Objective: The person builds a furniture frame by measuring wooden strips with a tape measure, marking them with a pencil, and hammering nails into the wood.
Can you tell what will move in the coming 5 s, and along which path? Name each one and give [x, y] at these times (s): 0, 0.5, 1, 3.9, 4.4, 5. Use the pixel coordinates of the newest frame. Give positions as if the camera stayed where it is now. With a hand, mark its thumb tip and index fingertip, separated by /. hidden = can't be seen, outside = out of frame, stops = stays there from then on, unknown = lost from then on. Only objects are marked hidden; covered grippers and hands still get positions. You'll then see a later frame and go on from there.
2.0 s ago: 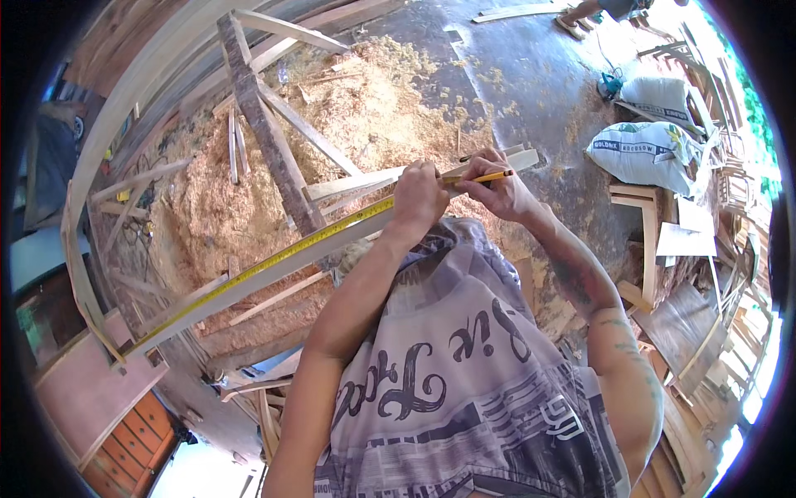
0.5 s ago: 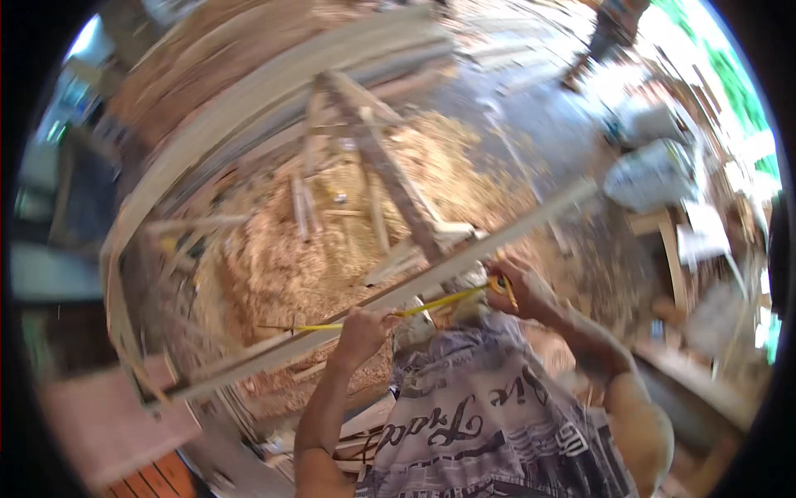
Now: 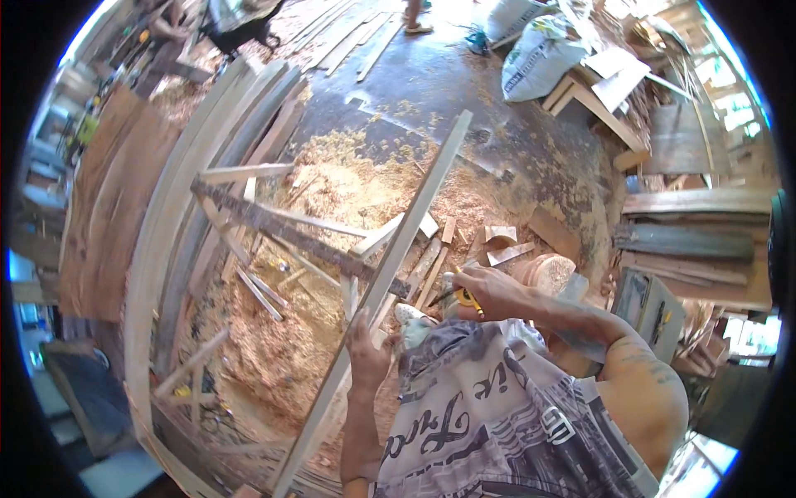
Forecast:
yellow tape measure: [466, 299] [581, 316] hidden hidden hidden hidden
left hand: [394, 331]/[365, 312] [393, 233]/[392, 233] [374, 236]/[357, 229] [506, 380]/[511, 377] [441, 463]/[444, 459] [358, 471]/[358, 468]
right hand: [461, 313]/[460, 288] [560, 320]/[568, 312] [625, 369]/[629, 370] unknown

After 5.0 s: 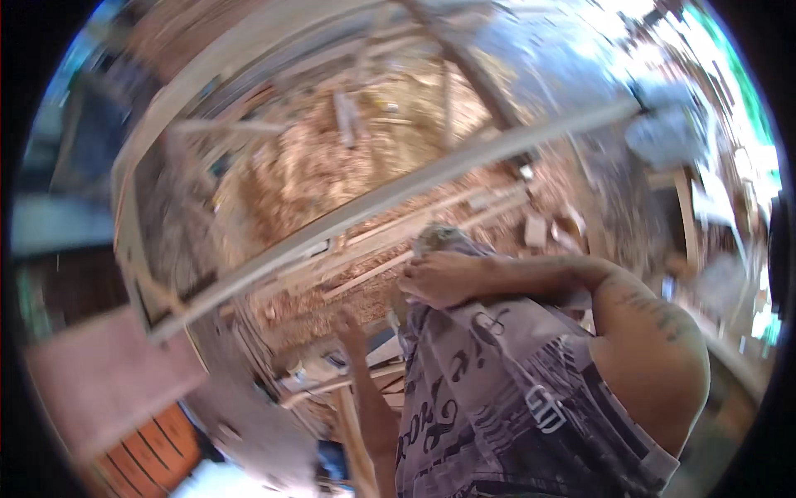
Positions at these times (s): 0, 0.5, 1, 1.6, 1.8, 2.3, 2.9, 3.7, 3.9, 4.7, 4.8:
shorter thin wooden strip: [406, 218] [406, 218] [406, 218] [406, 218] [406, 218] [420, 207] [459, 211] [494, 60] [465, 100] [370, 162] [351, 131]
longer thin wooden strip: [433, 235] [433, 235] [433, 235] [433, 235] [433, 235] [442, 231] [477, 243] [493, 62] [459, 103] [353, 132] [351, 100]
left hand: [351, 317]/[348, 316] [405, 198]/[406, 168] [391, 198]/[388, 172] [405, 240]/[403, 236] [410, 220]/[409, 214] [434, 210]/[432, 197] [467, 221]/[469, 213] [573, 44]/[547, 27] [510, 5]/outside [370, 191]/[372, 184] [416, 200]/[411, 187]
right hand: [409, 302]/[412, 289] [494, 293]/[496, 292] [484, 309]/[485, 313] [465, 257]/[462, 263] [456, 228]/[453, 235] [453, 225]/[461, 233] [465, 256]/[468, 250] [522, 159]/[526, 122] [499, 193]/[537, 139] [415, 204]/[411, 184] [392, 168]/[395, 170]

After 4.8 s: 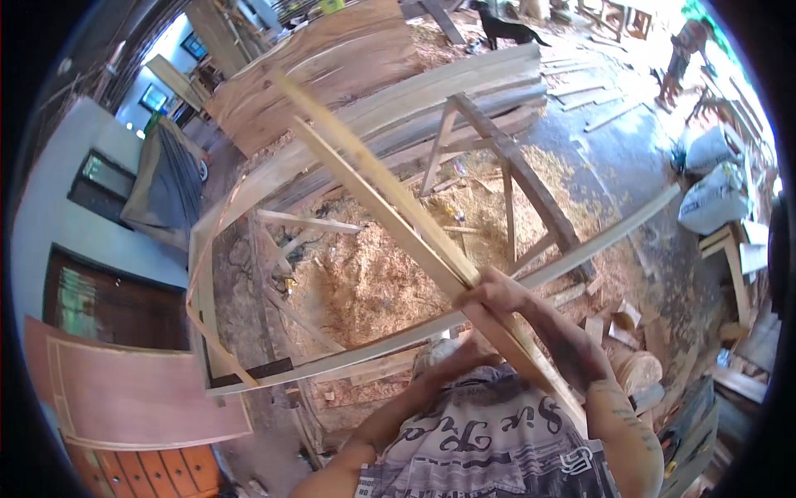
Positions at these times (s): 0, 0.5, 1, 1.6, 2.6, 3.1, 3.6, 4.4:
shorter thin wooden strip: [429, 261] [418, 251] [364, 237] [389, 219] [381, 226] [356, 229] [350, 226] [365, 223]
longer thin wooden strip: [429, 230] [420, 215] [430, 186] [498, 179] [494, 218] [518, 188] [545, 189] [548, 137]
left hand: [481, 325]/[478, 311] [440, 282]/[442, 271] [386, 259]/[380, 245] [371, 202]/[373, 197] [397, 246]/[396, 248] [402, 275]/[383, 274] [401, 311]/[379, 307] [420, 317]/[398, 313]
right hand: [462, 303]/[464, 302] [400, 241]/[408, 239] [401, 198]/[421, 200] [491, 207]/[507, 189] [522, 348]/[539, 342] [561, 269]/[576, 258] [590, 304]/[602, 298] [610, 233]/[619, 230]

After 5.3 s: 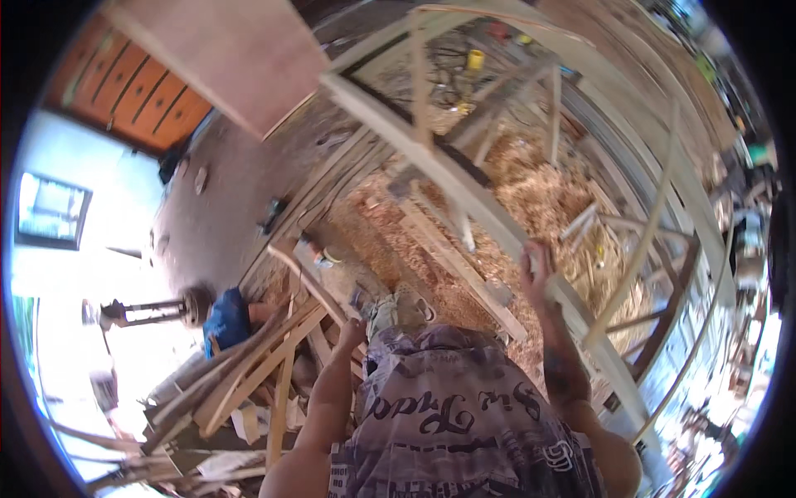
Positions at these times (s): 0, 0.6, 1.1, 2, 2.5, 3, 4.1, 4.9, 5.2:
left hand: [365, 323]/[360, 325] [312, 294]/[309, 301] [270, 226]/[271, 220] [301, 69]/[300, 71] [396, 20]/[393, 23] [488, 1]/[487, 4] [536, 42]/[536, 50] stops
right hand: [525, 253]/[527, 246] [397, 79]/[413, 63] [441, 80]/[455, 85] [428, 17]/[438, 15] outside outside [527, 43]/[525, 46] [522, 45]/[521, 47] [528, 47]/[527, 50]

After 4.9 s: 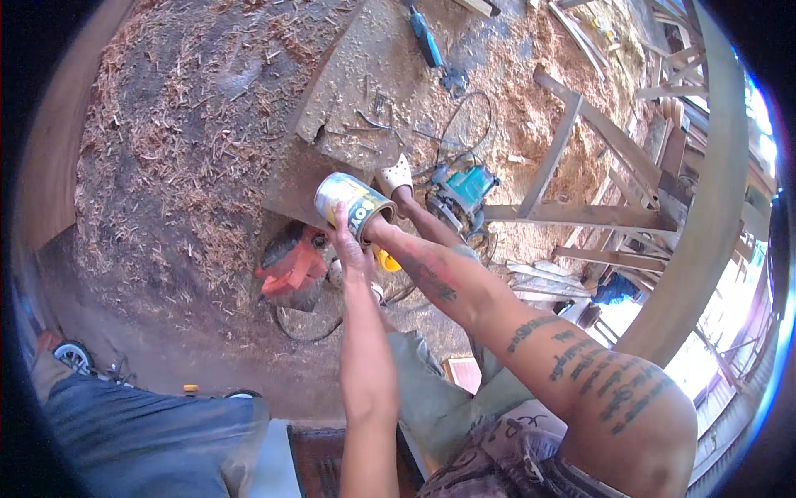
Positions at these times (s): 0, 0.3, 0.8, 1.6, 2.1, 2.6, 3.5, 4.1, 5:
open tin can: [352, 204] [351, 206] [336, 207] [334, 200] [334, 200] hidden hidden hidden hidden
small bunch of nails: hidden hidden [354, 226] [473, 433] [577, 436] [618, 400] [642, 374] hidden hidden
left hand: [335, 207]/[341, 198] [328, 205]/[347, 194] [311, 211]/[335, 198] [446, 402]/[472, 417] [558, 398]/[557, 401] [571, 420]/[565, 426] [644, 374]/[643, 372] [701, 279]/[696, 273] [742, 205]/[737, 200]
right hand: [385, 245]/[382, 240] [363, 224]/[361, 219] [362, 218]/[354, 215] [471, 465]/[484, 451] [586, 472]/[595, 467] [574, 452]/[572, 450] [643, 374]/[642, 375] [683, 311]/[680, 312] [717, 203]/[715, 202]

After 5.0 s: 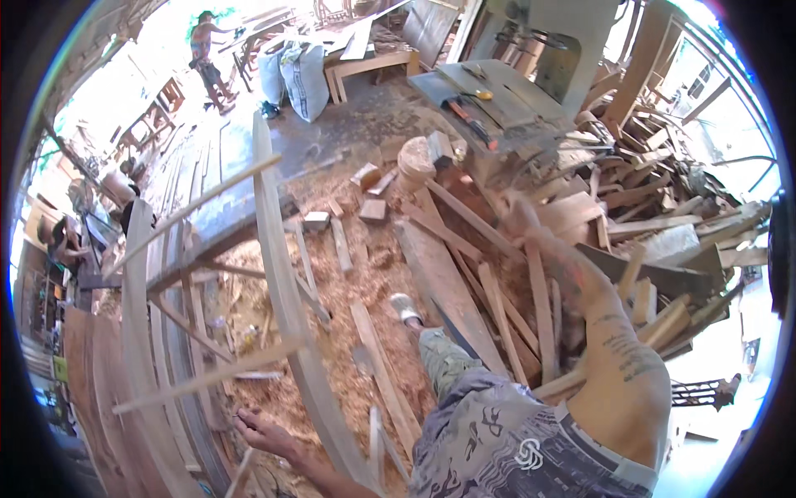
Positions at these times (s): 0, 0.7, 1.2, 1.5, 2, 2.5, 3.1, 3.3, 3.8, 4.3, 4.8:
shorter thin wooden strip: [214, 376] [210, 361] [224, 380] [217, 399] [216, 403] [216, 402] [210, 404] stops
claw hammer with orange and black handle: [465, 117] [484, 121] [361, 280] [317, 361] [312, 371] [317, 367] [341, 352] [336, 369] [294, 408] [308, 399] [318, 363]
left hand: [239, 413]/[248, 409] [231, 356]/[230, 355] [267, 356]/[267, 360] [259, 367]/[259, 371] [262, 368]/[261, 369] [262, 369]/[263, 371] [298, 382]/[298, 375] [303, 382]/[303, 377] [307, 378]/[306, 376] [305, 381]/[306, 378] [293, 392]/[281, 374]
right hand: [501, 201]/[502, 200] [487, 127]/[495, 128] [374, 298]/[374, 299] [321, 376]/[330, 371] [313, 377]/[316, 370] [320, 376]/[324, 368] [352, 353]/[365, 350] [357, 358]/[373, 362] [322, 392]/[336, 390] [333, 390]/[356, 388] [318, 372]/[327, 369]

